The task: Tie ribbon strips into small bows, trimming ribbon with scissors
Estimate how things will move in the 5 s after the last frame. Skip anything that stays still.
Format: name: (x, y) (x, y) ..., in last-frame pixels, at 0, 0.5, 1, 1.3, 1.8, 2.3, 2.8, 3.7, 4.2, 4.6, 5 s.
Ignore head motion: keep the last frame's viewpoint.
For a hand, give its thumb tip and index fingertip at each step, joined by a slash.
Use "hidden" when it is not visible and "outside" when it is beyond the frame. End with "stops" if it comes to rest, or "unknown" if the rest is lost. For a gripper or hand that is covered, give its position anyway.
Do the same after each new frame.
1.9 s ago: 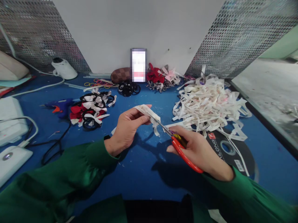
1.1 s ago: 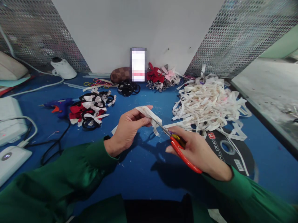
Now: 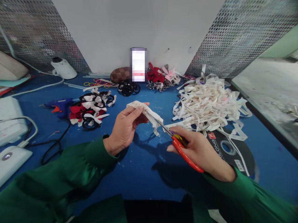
white ribbon strip: (149, 112) (150, 114) (150, 114) (150, 113) (151, 116) (151, 116) (150, 114) (152, 116) (152, 118) (153, 116) (150, 113)
left hand: (144, 106)/(149, 105) (152, 115)/(151, 109) (152, 117)/(151, 108) (151, 116)/(151, 109) (153, 119)/(153, 110) (154, 119)/(153, 110) (148, 110)/(149, 106) (152, 116)/(152, 107) (154, 120)/(154, 110) (153, 118)/(154, 108) (148, 111)/(149, 104)
right hand: (167, 147)/(167, 135) (165, 147)/(166, 133) (164, 149)/(166, 137) (165, 149)/(165, 139) (163, 150)/(166, 138) (165, 149)/(169, 143) (166, 147)/(166, 138) (168, 147)/(167, 137) (163, 150)/(165, 136) (167, 148)/(166, 135) (167, 146)/(167, 135)

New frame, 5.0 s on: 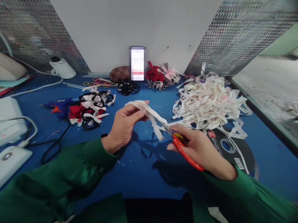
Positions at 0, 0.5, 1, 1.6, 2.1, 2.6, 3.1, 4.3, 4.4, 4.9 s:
left hand: (148, 110)/(148, 103) (152, 116)/(152, 107) (153, 116)/(152, 106) (154, 120)/(153, 108) (142, 105)/(150, 105) (151, 113)/(150, 106) (152, 115)/(151, 106) (149, 110)/(150, 106) (151, 113)/(151, 107) (153, 116)/(153, 108)

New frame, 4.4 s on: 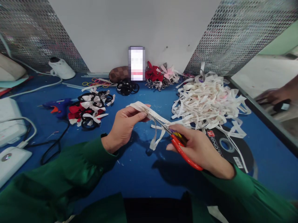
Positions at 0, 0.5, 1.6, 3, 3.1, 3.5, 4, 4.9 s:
left hand: (150, 113)/(150, 107) (152, 116)/(152, 108) (153, 117)/(154, 109) (153, 119)/(154, 111) (154, 119)/(154, 112) (151, 114)/(153, 109) (150, 114)/(150, 107) (153, 118)/(153, 110)

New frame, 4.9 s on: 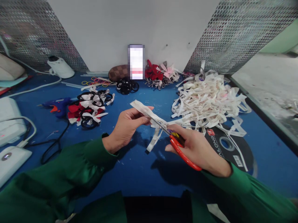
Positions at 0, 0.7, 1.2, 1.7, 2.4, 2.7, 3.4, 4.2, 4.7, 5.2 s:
left hand: (153, 117)/(153, 108) (149, 112)/(152, 108) (151, 114)/(151, 108) (151, 115)/(151, 108) (149, 112)/(149, 106) (151, 116)/(151, 109) (151, 115)/(151, 108) (151, 116)/(151, 110) (152, 116)/(151, 109) (149, 112)/(149, 107)

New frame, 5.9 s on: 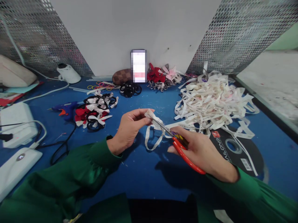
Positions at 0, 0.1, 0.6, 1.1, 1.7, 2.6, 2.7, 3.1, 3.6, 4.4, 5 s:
red-handled scissors: (177, 142) (177, 142) (177, 141) (177, 141) (178, 141) (177, 142) (177, 142) (178, 141) (179, 138) (231, 142) (254, 188)
white ribbon strip: (152, 122) (152, 122) (152, 122) (152, 123) (152, 124) (151, 125) (151, 125) (151, 126) (150, 127) (149, 129) (158, 131)
left hand: (154, 119)/(153, 111) (154, 118)/(153, 111) (151, 113)/(152, 110) (153, 118)/(153, 109) (154, 120)/(155, 109) (152, 119)/(154, 109) (152, 119)/(154, 109) (153, 119)/(154, 109) (153, 117)/(153, 108) (150, 117)/(149, 114) (151, 83)/(152, 69)
right hand: (168, 146)/(170, 137) (168, 145)/(170, 138) (168, 144)/(170, 138) (168, 145)/(170, 138) (168, 146)/(170, 140) (166, 147)/(169, 137) (167, 147)/(169, 137) (167, 146)/(171, 141) (169, 141)/(170, 132) (220, 141)/(230, 126) (203, 140)/(204, 120)

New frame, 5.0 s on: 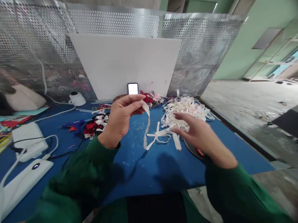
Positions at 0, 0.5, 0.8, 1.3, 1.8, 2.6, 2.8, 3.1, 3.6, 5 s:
white ribbon strip: (148, 121) (138, 88) (165, 86) (155, 89) (152, 95) (148, 97) (153, 91) (155, 91) (154, 90) (158, 101)
left hand: (144, 102)/(144, 98) (112, 86)/(110, 83) (132, 95)/(133, 93) (150, 101)/(157, 104) (152, 100)/(155, 105) (147, 98)/(150, 101) (145, 96)/(146, 99) (148, 99)/(148, 101) (137, 96)/(137, 95) (153, 106)/(154, 112)
right hand: (173, 131)/(174, 121) (165, 82)/(162, 89) (177, 73)/(171, 81) (155, 85)/(151, 95) (155, 88)/(155, 97) (149, 96)/(146, 97) (157, 89)/(156, 91) (158, 87)/(157, 89) (160, 87)/(157, 81) (160, 87)/(157, 84)

